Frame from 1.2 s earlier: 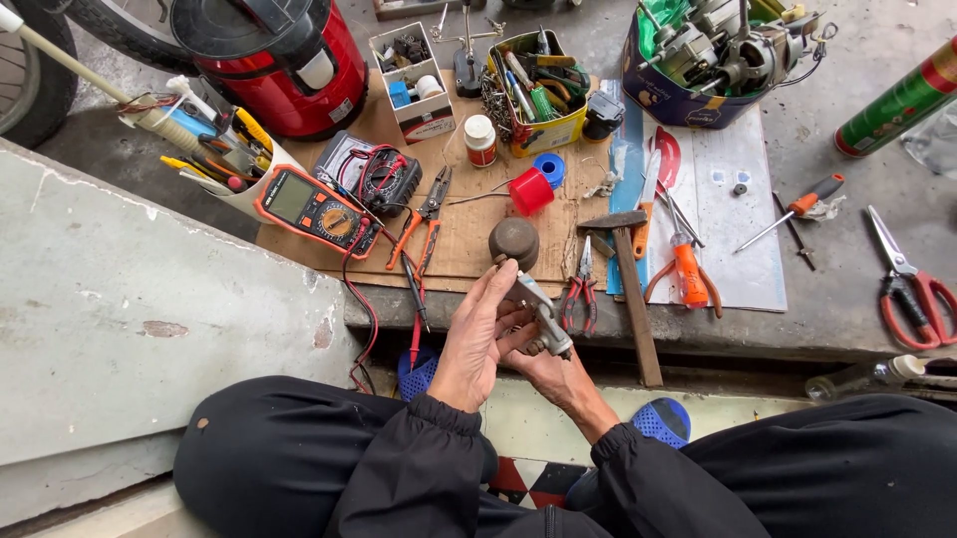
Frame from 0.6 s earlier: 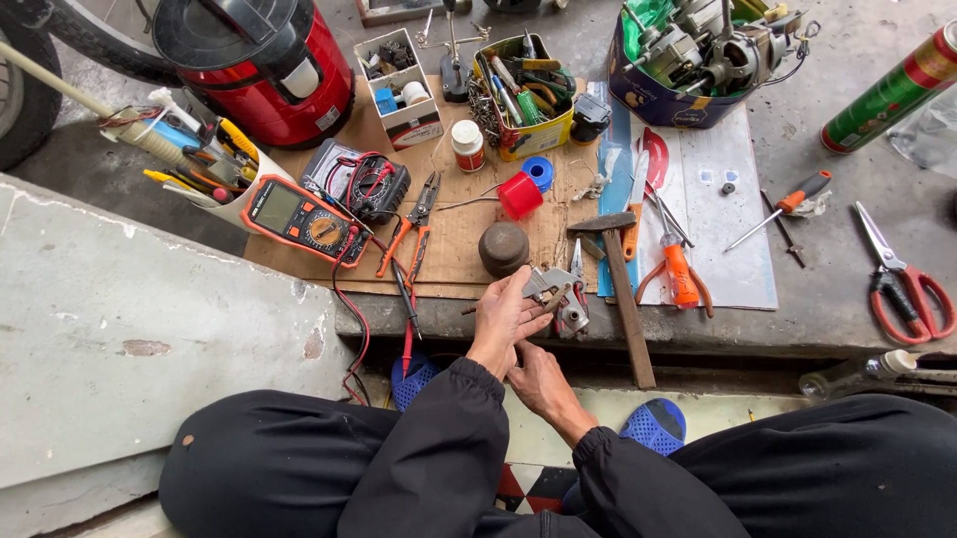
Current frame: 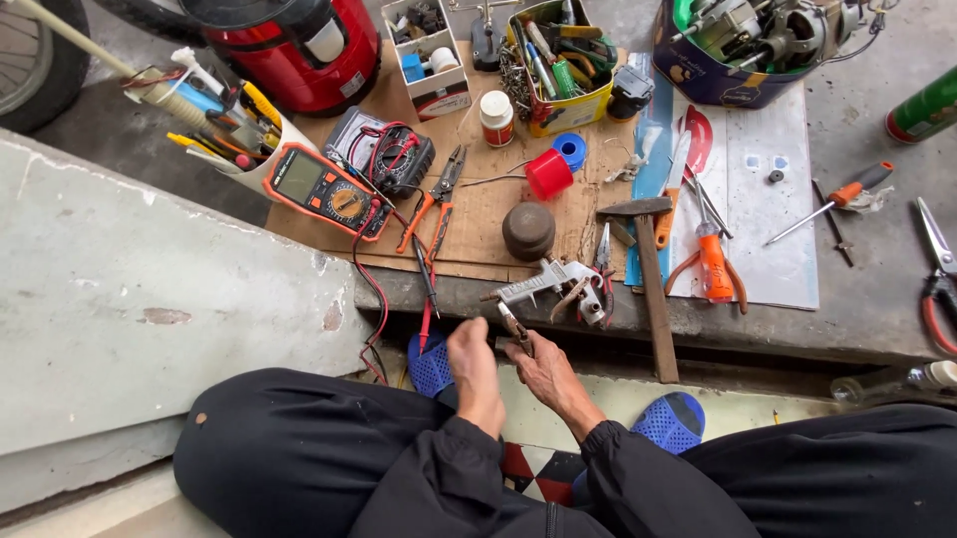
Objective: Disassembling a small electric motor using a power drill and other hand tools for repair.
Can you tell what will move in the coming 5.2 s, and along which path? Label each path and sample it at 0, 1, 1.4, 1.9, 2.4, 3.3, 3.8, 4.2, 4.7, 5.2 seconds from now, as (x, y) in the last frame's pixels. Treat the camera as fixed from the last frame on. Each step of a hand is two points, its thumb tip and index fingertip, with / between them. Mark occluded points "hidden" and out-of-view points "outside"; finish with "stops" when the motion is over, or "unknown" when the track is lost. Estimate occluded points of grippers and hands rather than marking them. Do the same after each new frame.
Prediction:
silver metal spray gun: (556, 282) (556, 282) (553, 285) (582, 275) (614, 286) (623, 287) (614, 286) (610, 286) (600, 282) (594, 297)
long dark metal wrench: (516, 330) (541, 396) (531, 398) (533, 382) (536, 386) (549, 303) (547, 302) (546, 303) (542, 373) (538, 392)
left hand: (480, 322)/(476, 321) (513, 325)/(510, 335) (515, 329)/(501, 333) (538, 321)/(506, 295) (539, 317)/(531, 276) (554, 317)/(549, 274) (552, 314)/(563, 280) (550, 313)/(557, 277) (539, 298)/(535, 275) (529, 278)/(555, 319)
right hand: (511, 352)/(507, 360) (591, 287)/(612, 276) (575, 313)/(613, 268) (604, 310)/(627, 265) (638, 310)/(650, 275) (647, 294)/(656, 290) (643, 295)/(658, 280) (640, 289)/(648, 280) (620, 282)/(625, 269) (637, 275)/(615, 292)

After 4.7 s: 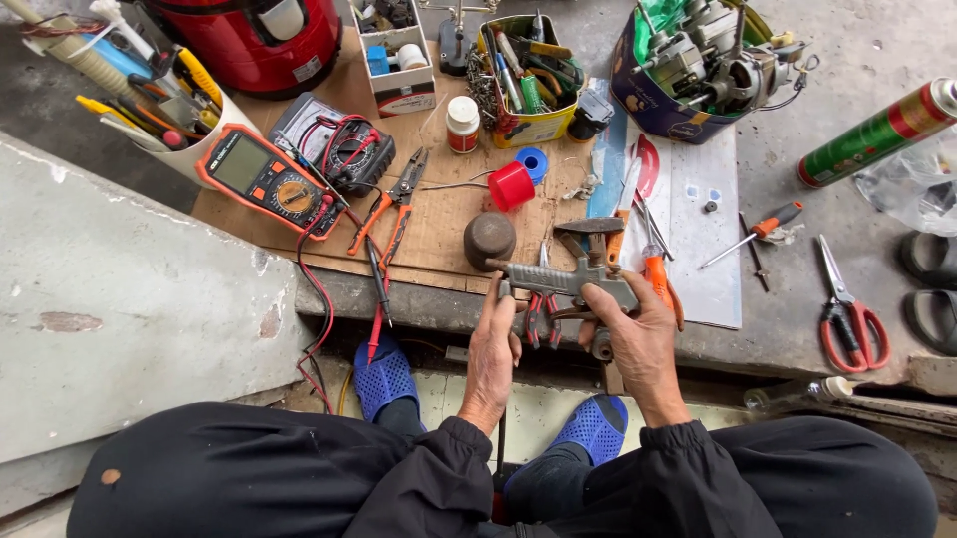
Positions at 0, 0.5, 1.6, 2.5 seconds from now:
silver metal spray gun: (571, 284) (561, 300) (532, 294) (477, 268)
long dark metal wrench: (504, 374) (498, 392) (489, 391) (467, 358)
left hand: (508, 298)/(499, 275) (497, 277)/(516, 320) (457, 282)/(479, 325) (404, 287)/(435, 303)
right hand: (589, 286)/(592, 274) (603, 280)/(579, 296) (616, 277)/(581, 294) (599, 297)/(618, 283)

